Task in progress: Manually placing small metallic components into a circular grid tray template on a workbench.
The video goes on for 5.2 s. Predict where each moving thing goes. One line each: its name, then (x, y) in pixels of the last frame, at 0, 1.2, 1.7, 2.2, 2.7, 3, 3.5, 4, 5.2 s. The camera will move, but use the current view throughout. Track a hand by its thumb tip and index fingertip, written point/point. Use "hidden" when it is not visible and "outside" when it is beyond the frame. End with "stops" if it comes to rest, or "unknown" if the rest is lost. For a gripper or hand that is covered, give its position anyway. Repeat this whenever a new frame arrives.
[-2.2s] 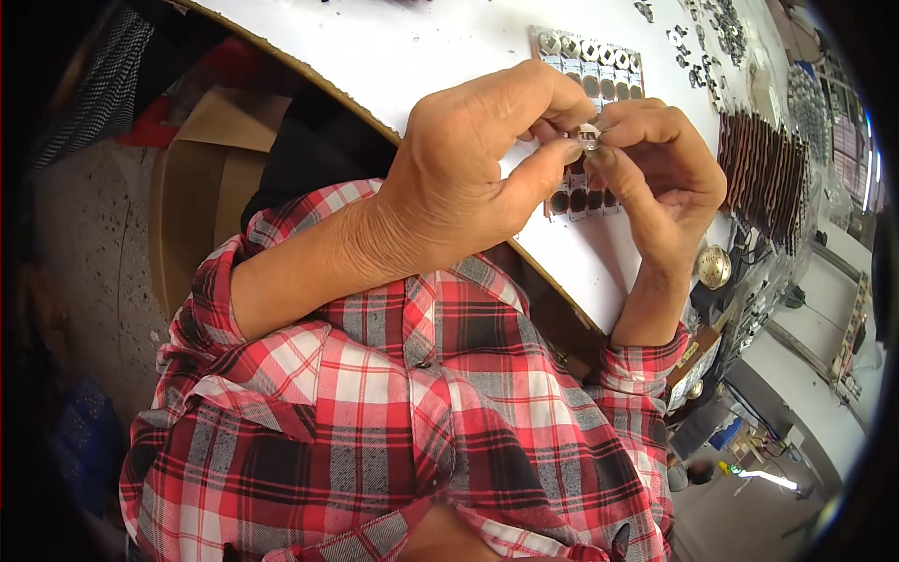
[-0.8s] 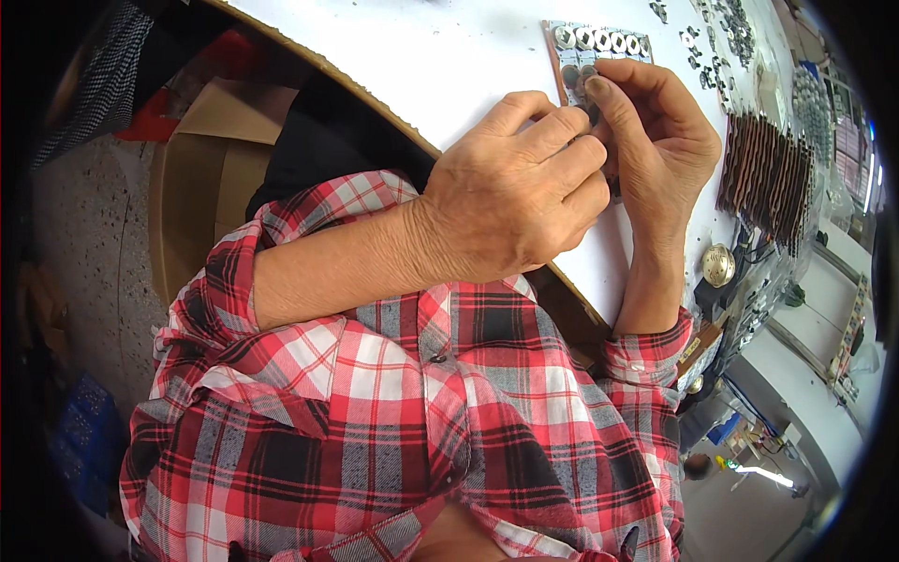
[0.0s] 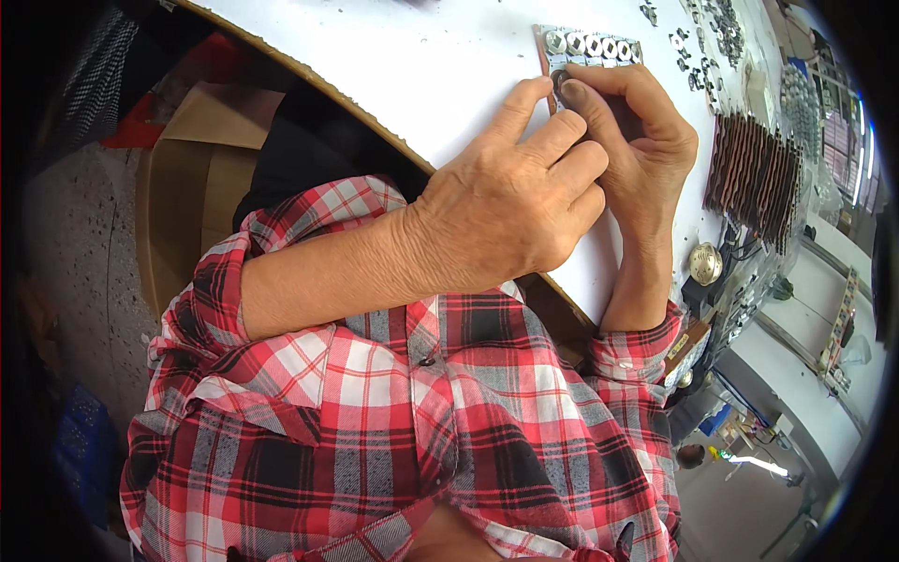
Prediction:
small round metal component: hidden (666, 133) (651, 118) (632, 97) (590, 86) (585, 84) (583, 82) (563, 86) (563, 86)
small round metal component: hidden hidden hidden hidden hidden hidden hidden (673, 125) (605, 88)
left hand: (567, 204)/(560, 192) (548, 211)/(561, 186) (550, 211)/(563, 185) (562, 207)/(573, 179) (571, 202)/(565, 183) (571, 199)/(567, 179) (570, 197)/(567, 182) (554, 210)/(583, 169) (567, 200)/(564, 182)
right hand: (572, 88)/(576, 78) (668, 129)/(666, 118) (656, 116)/(654, 105) (634, 92)/(632, 71) (598, 84)/(595, 69) (592, 81)/(592, 63) (585, 91)/(585, 69) (681, 125)/(679, 112) (608, 89)/(612, 67)

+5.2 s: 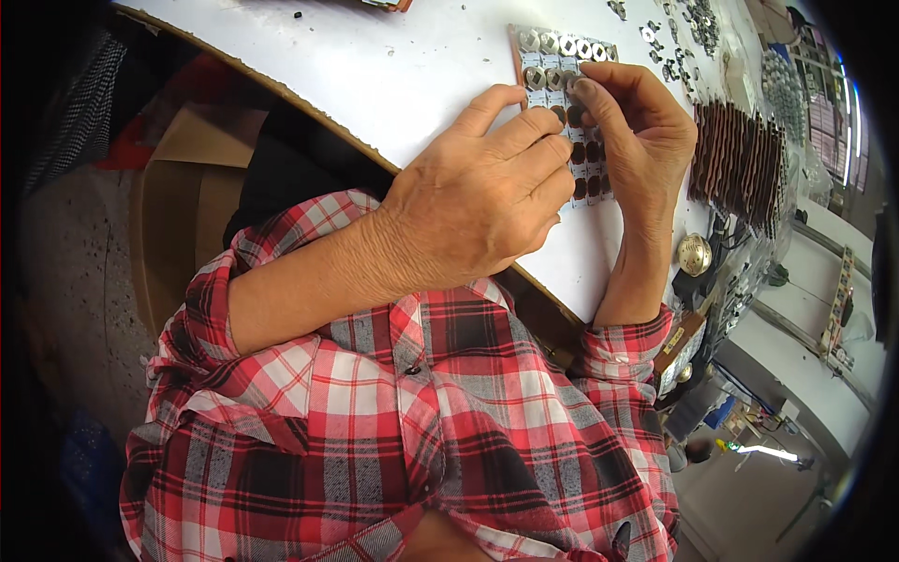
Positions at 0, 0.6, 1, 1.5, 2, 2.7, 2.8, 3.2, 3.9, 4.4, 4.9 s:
light blue circle-grid tray with orange edges: (565, 115) (563, 119) (565, 120) (558, 122) (556, 118) (549, 120) stops
small round metal component: (575, 84) (571, 83) (575, 80) (557, 86) stops
small round metal component: hidden hidden hidden (662, 85) (662, 85) (605, 56) (604, 57) (614, 65) (578, 83) stops
left hand: (545, 200)/(541, 182) (547, 196)/(544, 181) (545, 198)/(548, 179) (533, 214)/(536, 183) stops
right hand: (580, 86)/(582, 64) (575, 89)/(571, 73) (578, 82)/(575, 69) (682, 100)/(682, 77) (675, 106)/(675, 94) (624, 71)/(618, 46) (619, 74)/(613, 48) (628, 86)/(622, 62) (592, 76)/(585, 59) (587, 95)/(583, 79) (582, 97)/(577, 82)

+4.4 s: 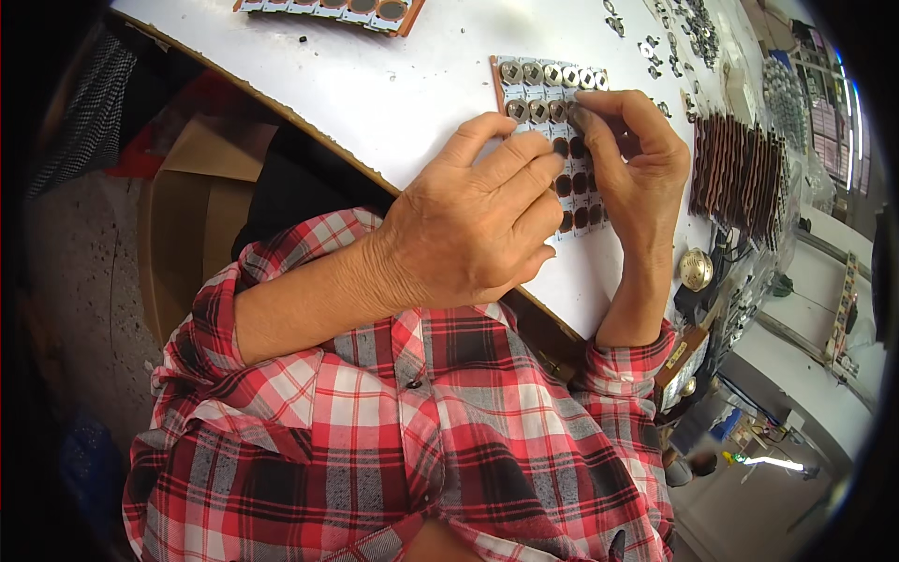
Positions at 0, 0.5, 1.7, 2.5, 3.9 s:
small round metal component: hidden hidden (639, 156) (634, 124) (592, 124)
left hand: (534, 248)/(542, 208) (539, 240)/(536, 210) (531, 241)/(541, 195) (536, 247)/(553, 191) (526, 259)/(548, 210)
right hand: (586, 114)/(581, 97) (581, 115)/(576, 101) (644, 146)/(637, 138) (635, 120)/(633, 95) (602, 124)/(600, 93)

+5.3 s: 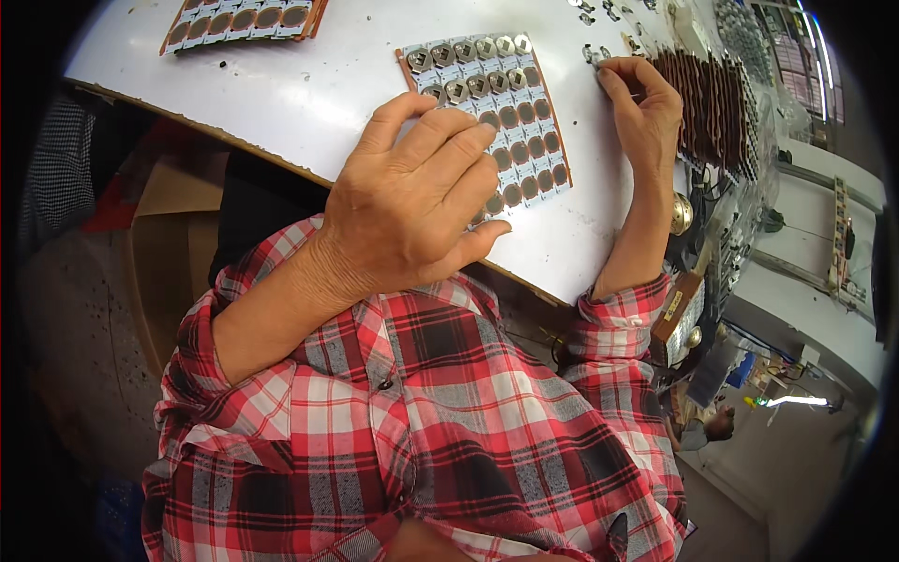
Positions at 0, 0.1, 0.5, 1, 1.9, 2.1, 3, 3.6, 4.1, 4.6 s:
small round metal component: (601, 70) (613, 74) (585, 73) (563, 78) (544, 80) (539, 78) (539, 79) (530, 67) stops
small round metal component: hidden hidden hidden hidden hidden hidden hidden (591, 55) (597, 59) (566, 85)
left hand: (492, 222)/(483, 166) (492, 223)/(484, 165) (490, 228)/(486, 167) (489, 229)/(487, 167) (487, 232)/(489, 171) (489, 231)/(489, 167) (494, 222)/(489, 172) (490, 218)/(483, 165) (492, 211)/(484, 156) (495, 223)/(499, 157)
right hand: (605, 69)/(604, 62) (612, 67)/(609, 64) (605, 64)/(589, 61) (567, 69)/(561, 50) (558, 81)/(548, 37) (550, 78)/(544, 32) (546, 78)/(551, 45) (609, 63)/(606, 45) (611, 61)/(603, 54) (584, 67)/(571, 87)

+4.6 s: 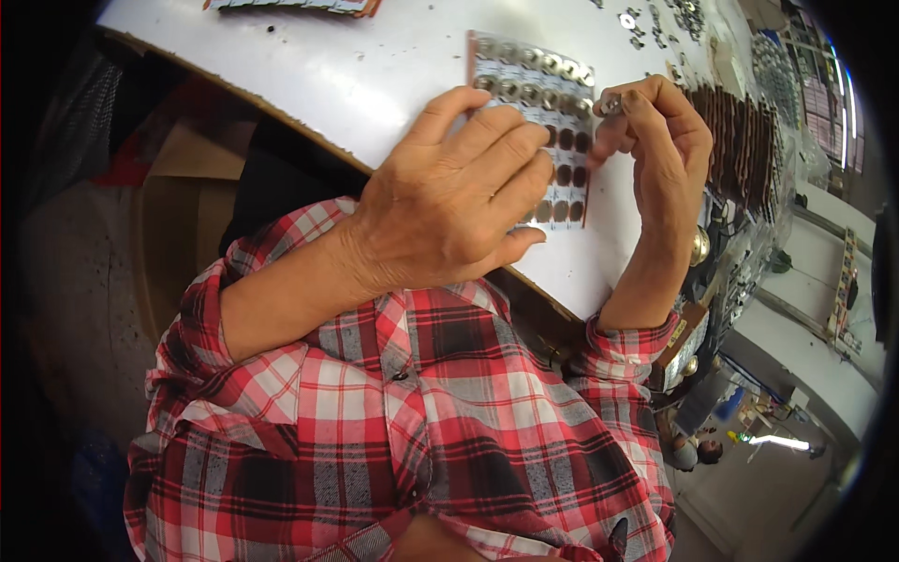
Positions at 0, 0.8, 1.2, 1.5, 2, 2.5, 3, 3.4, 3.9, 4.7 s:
light blue circle-grid tray with orange edges: (530, 132) (526, 132) (526, 132) (526, 132) (533, 125) (527, 125) (529, 125) (529, 129) (529, 106) (517, 115)
small round metal component: (610, 104) (532, 98) (535, 109) (539, 111) (511, 128) (491, 127) (489, 126) (488, 128) (478, 105) (478, 105)
small round metal component: hidden hidden hidden hidden hidden hidden hidden hidden (644, 76) (520, 147)
left hand: (525, 230)/(540, 166) (510, 114)/(514, 99) (514, 116)/(523, 103) (503, 114)/(513, 103) (502, 231)/(512, 196) (500, 227)/(509, 194) (499, 220)/(505, 186) (491, 212)/(502, 183) (497, 194)/(501, 167) (504, 146)/(495, 136)
right hand: (630, 90)/(613, 107) (556, 142)/(540, 110) (545, 102)/(536, 75) (565, 107)/(551, 83) (537, 122)/(531, 110) (517, 118)/(512, 107) (511, 122)/(506, 121) (505, 118)/(501, 112) (650, 81)/(649, 66) (535, 141)/(511, 137)

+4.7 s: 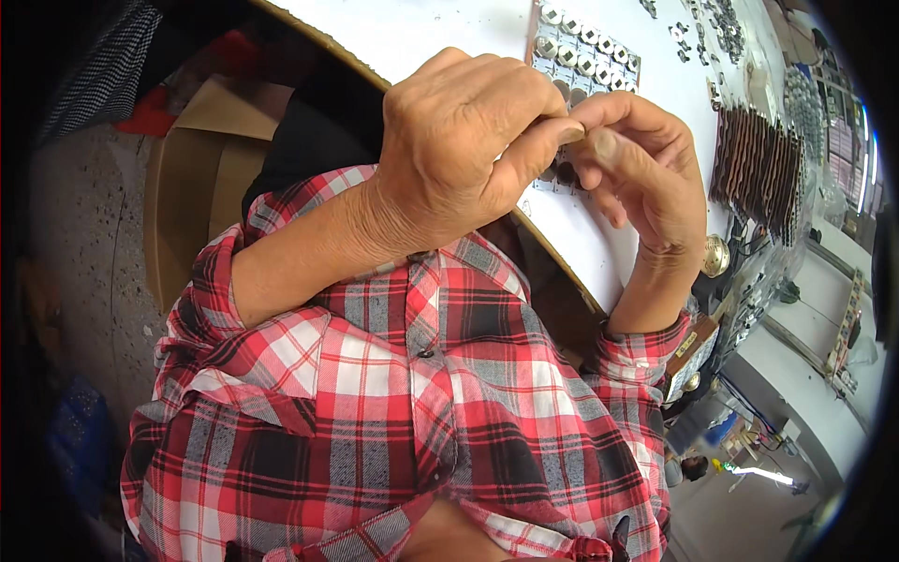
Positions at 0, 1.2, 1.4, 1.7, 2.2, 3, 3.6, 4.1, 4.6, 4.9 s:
small round metal component: (579, 132) (566, 93) (564, 92) (554, 87) stops
small round metal component: hidden hidden hidden hidden (710, 121) (671, 115) (646, 113) (624, 120) (598, 120) (603, 126)
left hand: (560, 130)/(554, 119) (533, 186)/(556, 140) (534, 180)/(558, 138) (527, 183)/(538, 139) (532, 186)/(540, 140) (540, 182)/(540, 138) (586, 123)/(633, 92) (598, 120)/(615, 102) (521, 108)/(559, 26) (539, 152)/(568, 58)
right hand: (591, 130)/(568, 123) (574, 96)/(574, 84) (576, 100)/(575, 86) (620, 76)/(617, 55) (717, 105)/(714, 90) (669, 111)/(665, 106) (654, 120)/(647, 107) (644, 127)/(637, 106) (605, 127)/(595, 114) (612, 128)/(606, 112)

